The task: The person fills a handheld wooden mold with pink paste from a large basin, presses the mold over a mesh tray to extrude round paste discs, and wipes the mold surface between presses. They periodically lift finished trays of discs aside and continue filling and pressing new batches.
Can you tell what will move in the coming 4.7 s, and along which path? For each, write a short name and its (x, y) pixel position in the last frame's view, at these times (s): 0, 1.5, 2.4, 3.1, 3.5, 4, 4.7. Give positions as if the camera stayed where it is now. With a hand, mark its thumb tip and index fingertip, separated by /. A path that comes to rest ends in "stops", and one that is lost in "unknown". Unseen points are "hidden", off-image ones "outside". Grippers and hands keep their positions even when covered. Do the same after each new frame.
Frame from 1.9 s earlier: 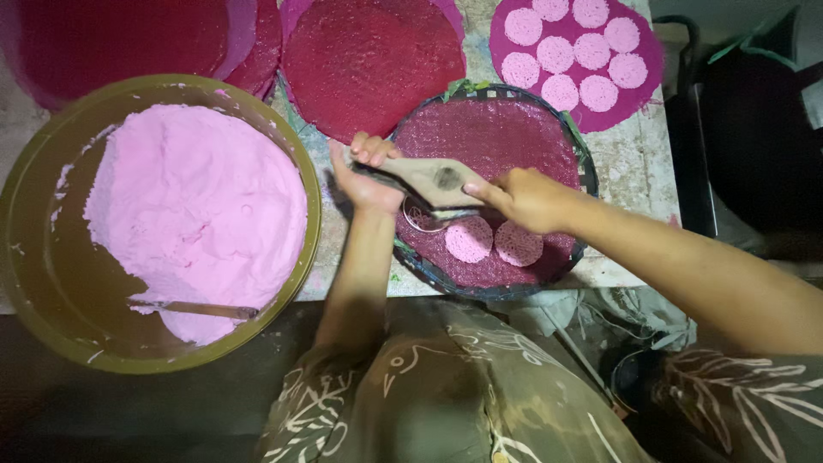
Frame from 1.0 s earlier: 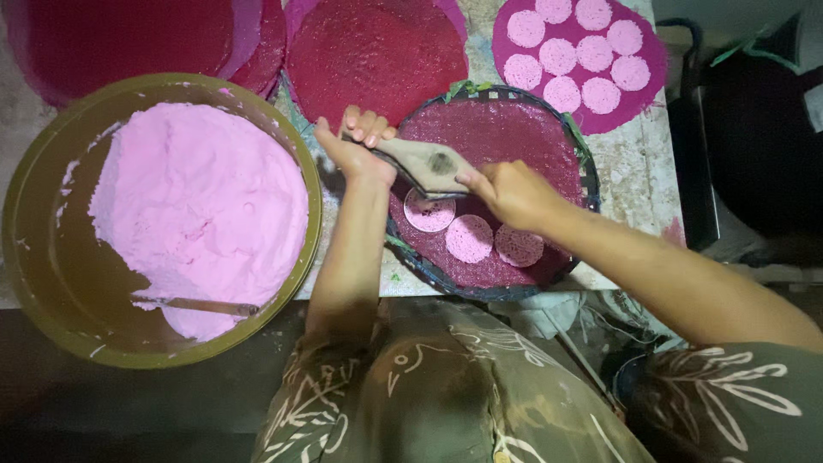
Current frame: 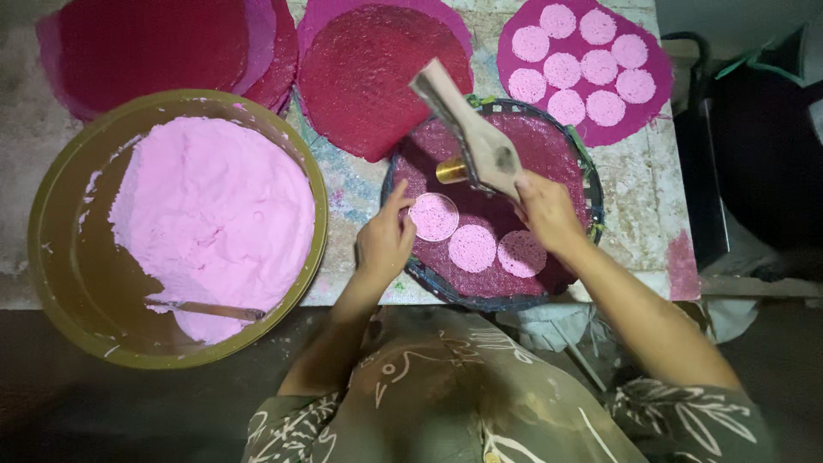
wooden lever press mold with brass nozzle: (486, 152) (504, 401) (47, 278) (55, 285) (67, 269) (183, 251) (78, 220)
wooden-handled spatula knife: (208, 309) (208, 309) (172, 310) (204, 301) (225, 295) (152, 280) (194, 258)
thin white ring guide: (433, 217) (441, 165) stops
left hand: (411, 222)/(400, 179) (462, 402)/(476, 388) (110, 288)/(119, 292) (90, 278)/(56, 264) (113, 268)/(64, 250) (193, 262)/(176, 224) (122, 230)/(16, 187)
right hand: (521, 177)/(508, 195) (568, 428)/(572, 379) (188, 305)/(196, 289) (256, 272)/(261, 263) (267, 296)/(252, 283) (189, 277)/(179, 263) (250, 271)/(223, 249)

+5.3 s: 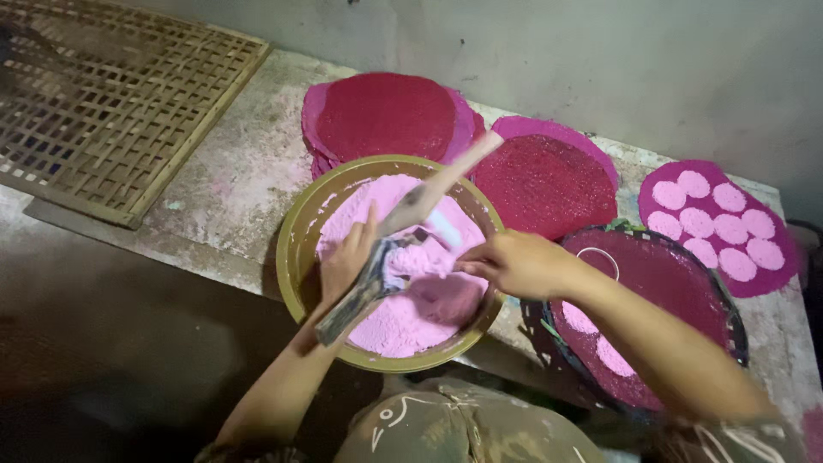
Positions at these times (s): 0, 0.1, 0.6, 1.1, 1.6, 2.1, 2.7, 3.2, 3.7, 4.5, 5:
wooden lever press mold with brass nozzle: (392, 248) (401, 248) (386, 255) (387, 261) (350, 234) (349, 223) (454, 271) (582, 387) (672, 342) (761, 371) (751, 370)
wooden-handled spatula knife: (444, 264) (435, 258) (412, 266) (412, 275) (386, 224) (402, 260) (395, 296) (390, 323) stops
thin white ring guide: (597, 265) (597, 265) (597, 265) (597, 265) (597, 265) (597, 265) (597, 265) (597, 265) (597, 265) (597, 265) (594, 322)
round black-rimmed tray with maroon mesh: (646, 315) (646, 315) (646, 315) (646, 315) (646, 315) (646, 315) (646, 315) (646, 315) (671, 324) (632, 299) (646, 289)
left hand: (390, 246)/(367, 204) (408, 269)/(381, 212) (389, 273)/(386, 229) (396, 279)/(384, 220) (366, 241)/(331, 201) (375, 244)/(310, 196) (423, 326)/(446, 326) (567, 382)/(556, 357) (640, 359)/(656, 303) (564, 349)/(533, 301) (584, 355)/(585, 290)
right hand: (462, 275)/(455, 266) (453, 273)/(450, 263) (453, 285)/(447, 266) (460, 293)/(452, 270) (440, 265)/(417, 229) (430, 280)/(420, 254) (526, 259)/(506, 190) (652, 435)/(651, 416) (726, 440)/(660, 373) (737, 434)/(703, 384) (728, 435)/(699, 385)

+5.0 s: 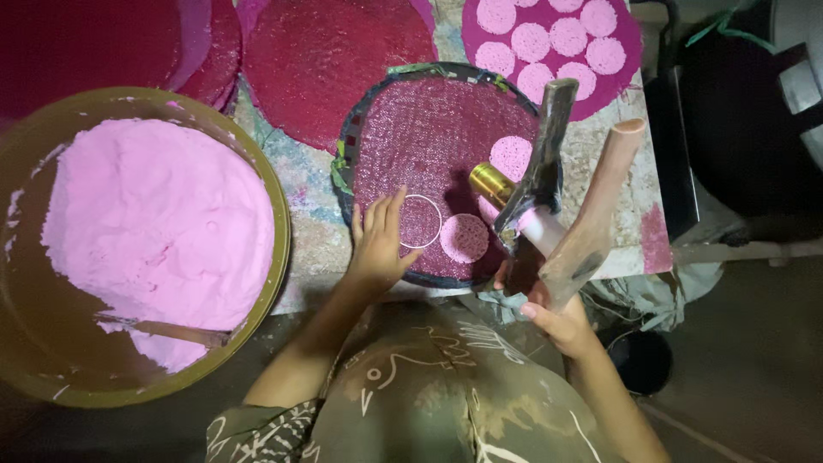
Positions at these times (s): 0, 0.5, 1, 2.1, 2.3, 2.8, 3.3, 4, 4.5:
wooden lever press mold with brass nozzle: (550, 231) (463, 252) (413, 193) (435, 191) (424, 184) (434, 187) (551, 190) (518, 181) (388, 137)
thin white ring guide: (415, 221) (414, 222) (413, 223) (413, 223) (413, 223) (413, 223) (417, 221) (392, 174) (389, 176)
left hand: (421, 254)/(399, 187) (308, 163)/(380, 150) (300, 132)/(316, 142) (332, 130)/(349, 137) (321, 116)/(340, 127) (369, 169)/(368, 143) (417, 252)/(414, 182) (406, 175)/(372, 120) (246, 95)/(290, 102)
right hand: (525, 312)/(512, 259) (515, 259)/(483, 296) (464, 208)/(487, 243) (467, 205)/(486, 240) (468, 200)/(481, 227) (482, 226)/(468, 203) (586, 254)/(535, 223) (555, 229)/(512, 234) (429, 140)/(461, 178)

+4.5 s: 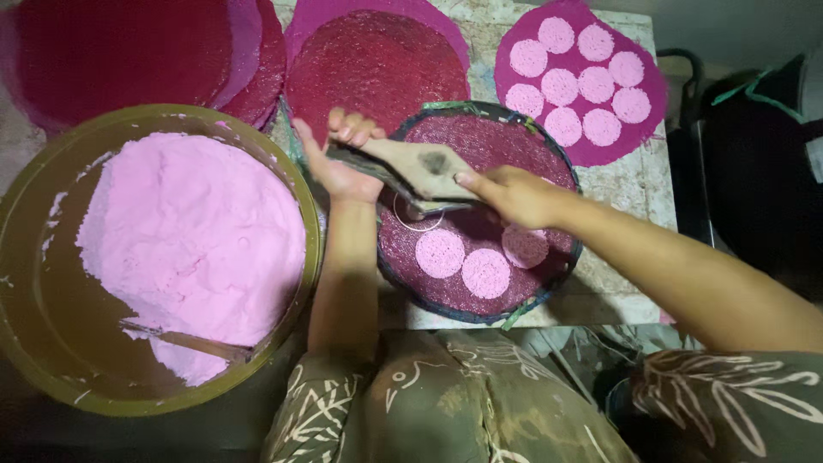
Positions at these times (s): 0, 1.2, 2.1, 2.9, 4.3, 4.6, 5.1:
wooden lever press mold with brass nozzle: (422, 171) (418, 165) (452, 141) (624, 228) (125, 374) (3, 320) outside
wooden-handled spatula knife: (189, 341) (189, 341) (189, 341) (189, 341) (290, 275) (214, 300) (248, 253)
thin white ring guide: (419, 207) (419, 207) (420, 207) (471, 209) (453, 228) stops
left hand: (291, 121)/(332, 131) (300, 121)/(335, 134) (383, 179)/(381, 153) (447, 238)/(478, 164) (179, 397)/(182, 378) (76, 326)/(66, 318) (45, 311)/outside
right hand: (462, 178)/(488, 215) (457, 174)/(476, 189) (489, 164)/(494, 186) (639, 268)/(590, 275) (228, 251)/(179, 258) (202, 346)/(205, 317) (231, 283)/(192, 274)

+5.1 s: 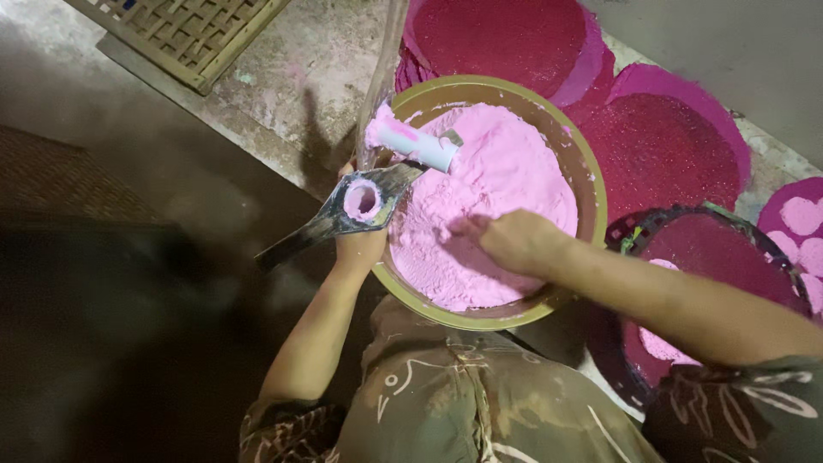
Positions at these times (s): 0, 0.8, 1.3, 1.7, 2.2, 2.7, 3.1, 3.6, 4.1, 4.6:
wooden lever press mold with brass nozzle: (366, 177) (449, 208) (463, 196) (420, 175) (437, 149) (463, 191) (441, 199) (446, 198) (437, 201) (453, 221)
wooden-handled spatula knife: (460, 226) (531, 243) (510, 203) (522, 216) (496, 192) (515, 209) (530, 238) (514, 224) (516, 232) (495, 253)
left hand: (395, 189)/(372, 161) (467, 235)/(466, 186) (470, 214)/(463, 158) (439, 193)/(436, 189) (456, 176)/(445, 132) (466, 195)/(466, 149) (458, 226)/(454, 194) (457, 210)/(463, 194) (449, 211)/(451, 178) (458, 238)/(476, 195)
right hand: (489, 247)/(461, 221) (595, 257)/(566, 248) (553, 227)/(524, 203) (583, 258)/(570, 223) (528, 243)/(520, 212) (562, 241)/(541, 224) (593, 287)/(575, 248) (540, 261)/(534, 236) (605, 276)/(580, 239) (491, 259)/(482, 235)

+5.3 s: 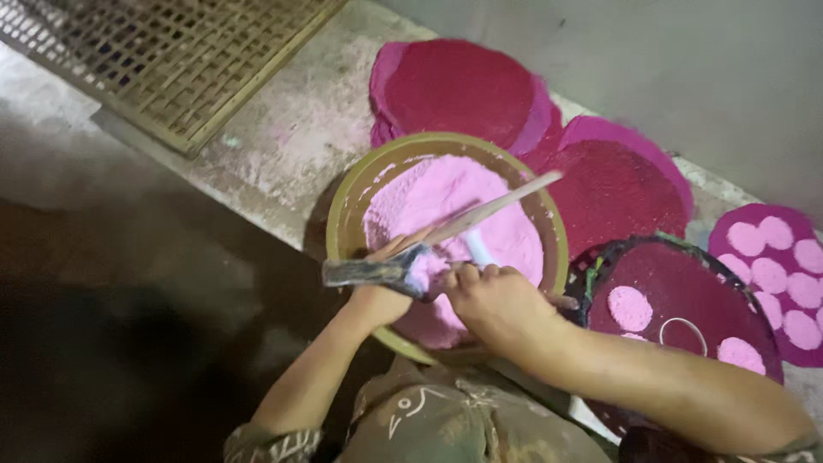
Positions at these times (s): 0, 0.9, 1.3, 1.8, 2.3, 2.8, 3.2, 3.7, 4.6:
wooden lever press mold with brass nozzle: (422, 257) (386, 195) (449, 225) (701, 406) (814, 409) outside (771, 398) (735, 338) (716, 329)
wooden-handled spatula knife: (463, 283) (432, 261) (430, 285) (428, 314) stops
thin white ring guide: (683, 340) (683, 340) (683, 340) (683, 340) (680, 342) (676, 344) (690, 347) (711, 351) (711, 351)
left hand: (424, 253)/(434, 222) (404, 199)/(375, 163) (431, 281)/(441, 281) (669, 395)/(653, 368) (736, 410)/(745, 377) (644, 370)/(657, 360) (711, 269)/(758, 293) (665, 244)/(673, 248) (664, 229)/(670, 240)
right hand: (466, 287)/(460, 268) (459, 292)/(444, 261) (510, 261)/(485, 238) outside outside/(778, 433) outside/(821, 445) (821, 458)/(733, 453) (788, 376)/(755, 425) (757, 365)/(722, 370)

